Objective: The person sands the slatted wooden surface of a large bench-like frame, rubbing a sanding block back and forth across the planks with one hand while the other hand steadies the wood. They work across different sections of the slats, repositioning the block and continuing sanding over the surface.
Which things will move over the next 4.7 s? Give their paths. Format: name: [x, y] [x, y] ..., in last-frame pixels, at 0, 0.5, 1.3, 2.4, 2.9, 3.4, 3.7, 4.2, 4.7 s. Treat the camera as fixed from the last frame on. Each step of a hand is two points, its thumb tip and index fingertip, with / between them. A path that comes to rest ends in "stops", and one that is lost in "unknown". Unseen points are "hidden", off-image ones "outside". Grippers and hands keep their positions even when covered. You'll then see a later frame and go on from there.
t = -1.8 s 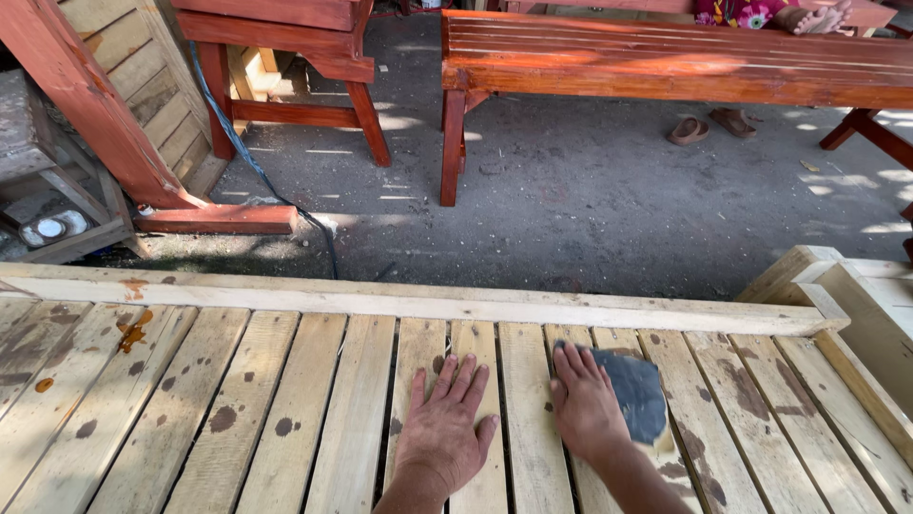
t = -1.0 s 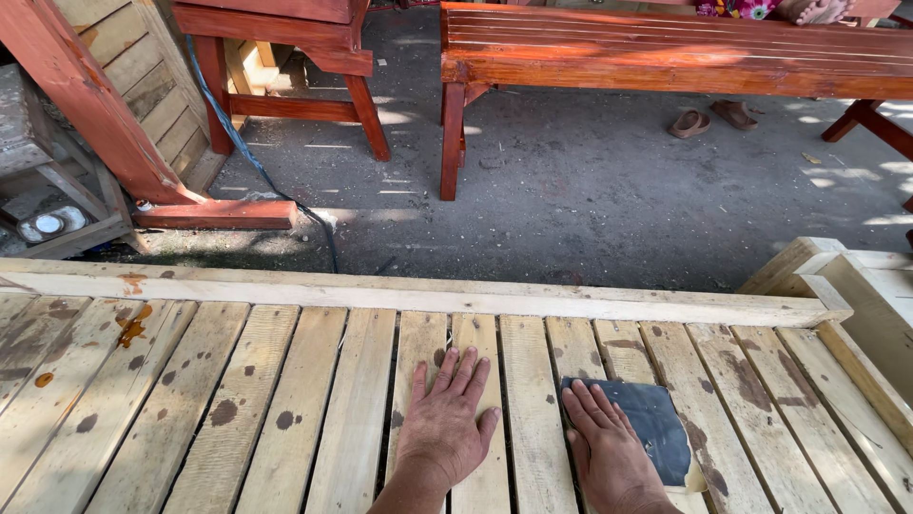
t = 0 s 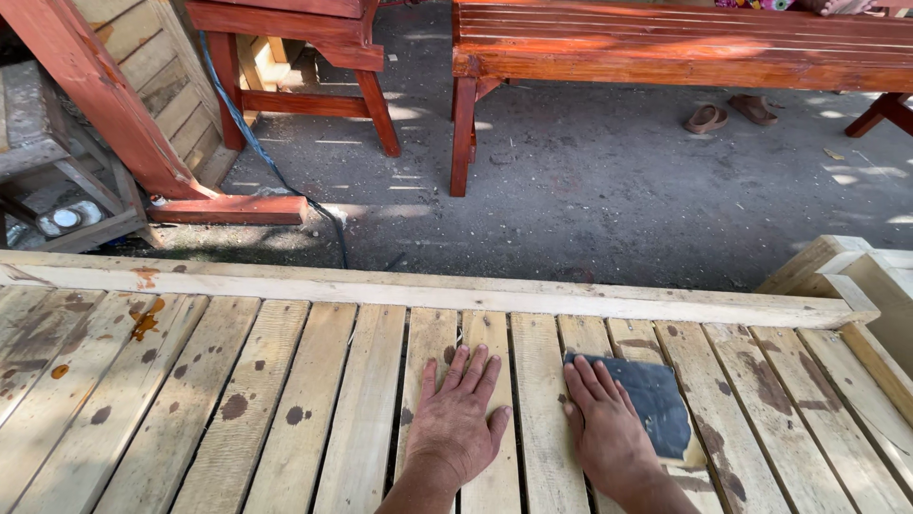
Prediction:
dark gray folded sandpaper: [643, 405] [640, 387] [670, 426] [638, 435] [605, 422] [597, 411] [583, 454] [548, 396] [553, 369]
left hand: [506, 406]/[492, 358] [507, 408]/[493, 360] [508, 405]/[494, 357] [509, 408]/[494, 359] [507, 407]/[496, 360] [481, 396]/[468, 354] [468, 400]/[468, 359] [426, 418]/[429, 374] [441, 412]/[436, 364]
right hand: [568, 400]/[572, 364] [568, 383]/[570, 349] [597, 415]/[598, 379] [565, 434]/[563, 393] [537, 430]/[537, 388] [527, 417]/[529, 377] [515, 480]/[506, 440] [470, 405]/[478, 365] [478, 366]/[486, 338]

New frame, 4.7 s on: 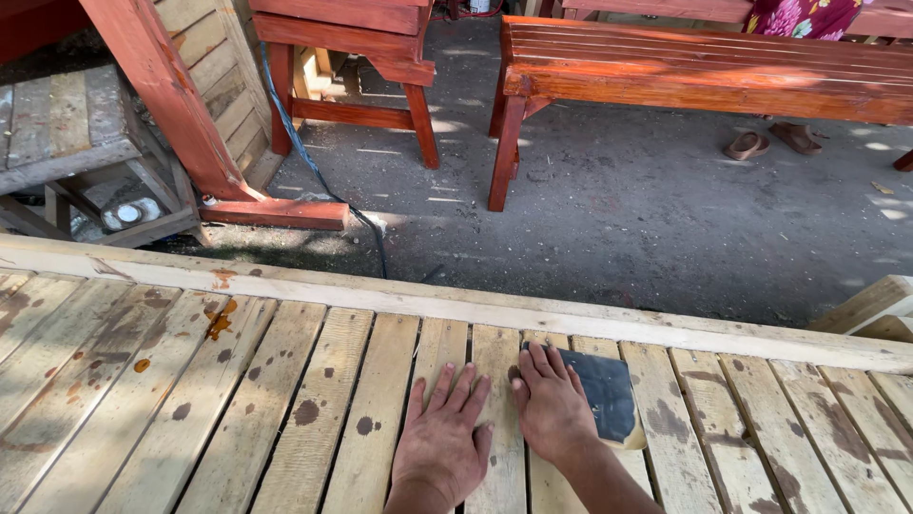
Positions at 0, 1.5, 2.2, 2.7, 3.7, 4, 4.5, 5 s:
dark gray folded sandpaper: [596, 393] [599, 467] [596, 414] [590, 415] [588, 409] [586, 412] [589, 417] [580, 418]
right hand: [520, 384]/[527, 356] [527, 447]/[533, 444] [534, 387]/[540, 384] [524, 372]/[530, 369] [525, 367]/[528, 364] [529, 364]/[531, 363] [527, 360]/[533, 364] [539, 357]/[544, 361]

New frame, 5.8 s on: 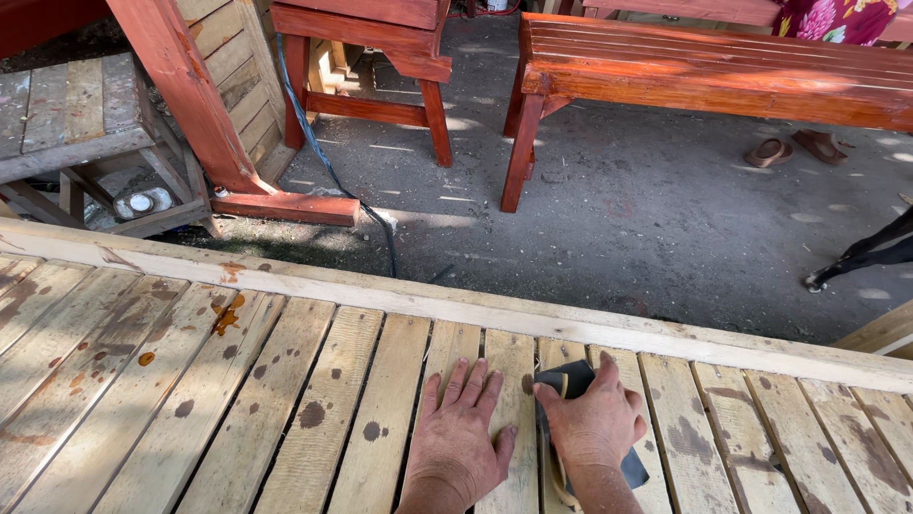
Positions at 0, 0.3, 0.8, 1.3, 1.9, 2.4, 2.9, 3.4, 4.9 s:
dark gray folded sandpaper: [588, 425] [571, 454] [570, 444] [570, 418] [567, 425] [578, 441] [566, 431] [563, 418] [597, 456]
right hand: [539, 397]/[608, 364] [537, 401]/[573, 388] [538, 389]/[556, 375] [548, 368]/[557, 356] [543, 356]/[552, 350] [550, 380]/[561, 381] [543, 370]/[558, 368] [545, 354]/[560, 353] [544, 444]/[552, 442]

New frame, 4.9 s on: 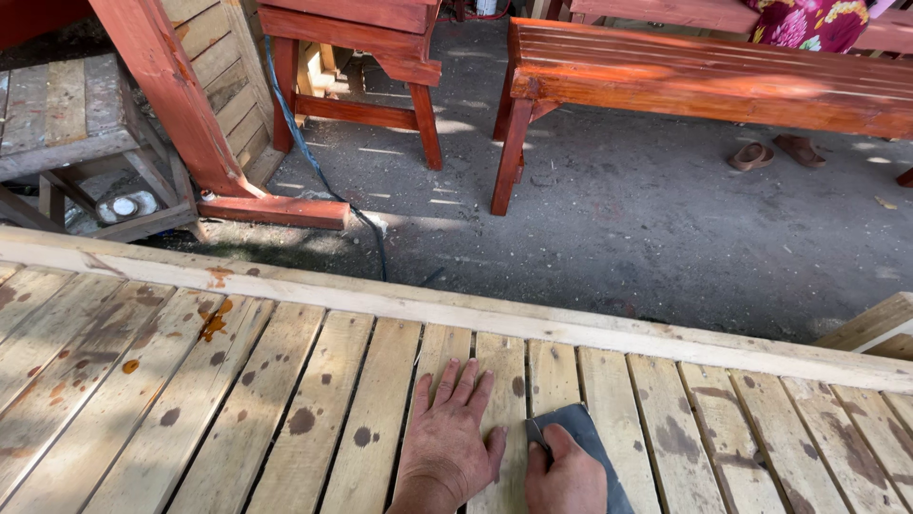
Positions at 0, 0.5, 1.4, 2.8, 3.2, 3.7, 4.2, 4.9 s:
dark gray folded sandpaper: [588, 457] [589, 430] [580, 399] [587, 403] [588, 426] [582, 471] [588, 439] [563, 397]
left hand: [499, 432]/[481, 373] [500, 422]/[485, 365] [497, 427]/[483, 367] [499, 422]/[487, 366] [497, 417]/[488, 366] [495, 410]/[487, 366] [468, 431]/[457, 381] [464, 417]/[464, 375]
right hand: [535, 446]/[543, 443] [529, 403]/[528, 397] [523, 362]/[526, 362] [530, 369]/[531, 370] [533, 395]/[534, 393] [535, 461]/[536, 452] [538, 424]/[545, 420] [509, 385]/[513, 388]

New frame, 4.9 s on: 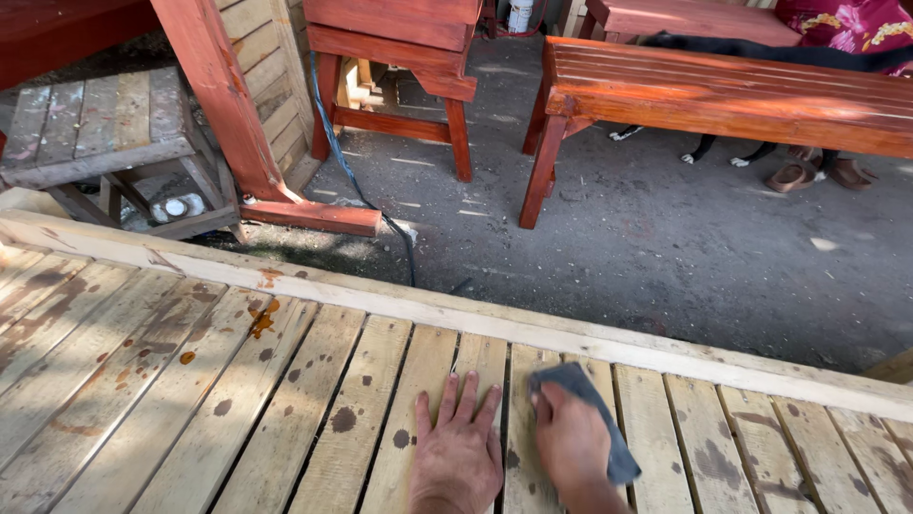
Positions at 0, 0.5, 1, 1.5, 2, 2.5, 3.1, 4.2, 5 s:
dark gray folded sandpaper: [591, 414] [588, 390] [580, 410] [605, 460] [610, 468] [597, 464] [586, 479] [601, 443] [596, 432]
left hand: [492, 428]/[492, 386] [490, 429]/[487, 380] [473, 430]/[475, 375] [475, 434]/[483, 387] [485, 453]/[490, 409] [488, 461]/[484, 413] [485, 468]/[482, 427] [491, 472]/[478, 421] [483, 464]/[479, 422]
right hand: [536, 399]/[539, 402] [528, 369]/[531, 373] [531, 414]/[530, 416] [552, 468]/[559, 468] [557, 464]/[560, 465] [543, 464]/[553, 470] [535, 492]/[531, 477] [547, 452]/[551, 446] [540, 431]/[541, 425]

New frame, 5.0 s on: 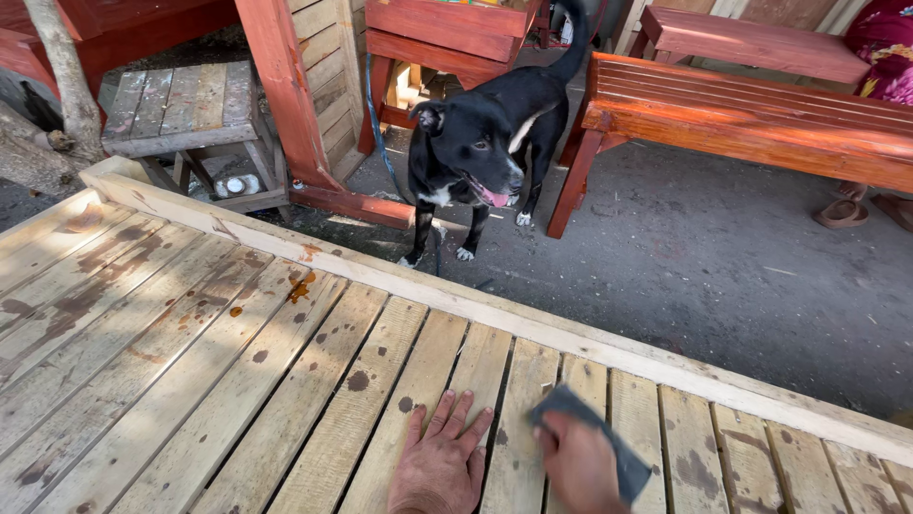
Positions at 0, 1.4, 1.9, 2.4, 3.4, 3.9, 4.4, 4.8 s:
dark gray folded sandpaper: [595, 438] [541, 439] [467, 433] [465, 430] [471, 391] [468, 398] [471, 408] [480, 411]
left hand: [480, 448]/[483, 411] [447, 363]/[454, 350] [443, 386]/[439, 363] [446, 377]/[440, 359] [460, 339]/[453, 333] [466, 340]/[455, 340] [454, 354]/[451, 353] [462, 359]/[456, 353]
right hand: [540, 430]/[542, 425] [494, 408]/[499, 409] [501, 410]/[530, 408] [481, 386]/[503, 387] [480, 348]/[475, 357] [482, 343]/[479, 352] [481, 360]/[477, 363] [489, 366]/[484, 371]

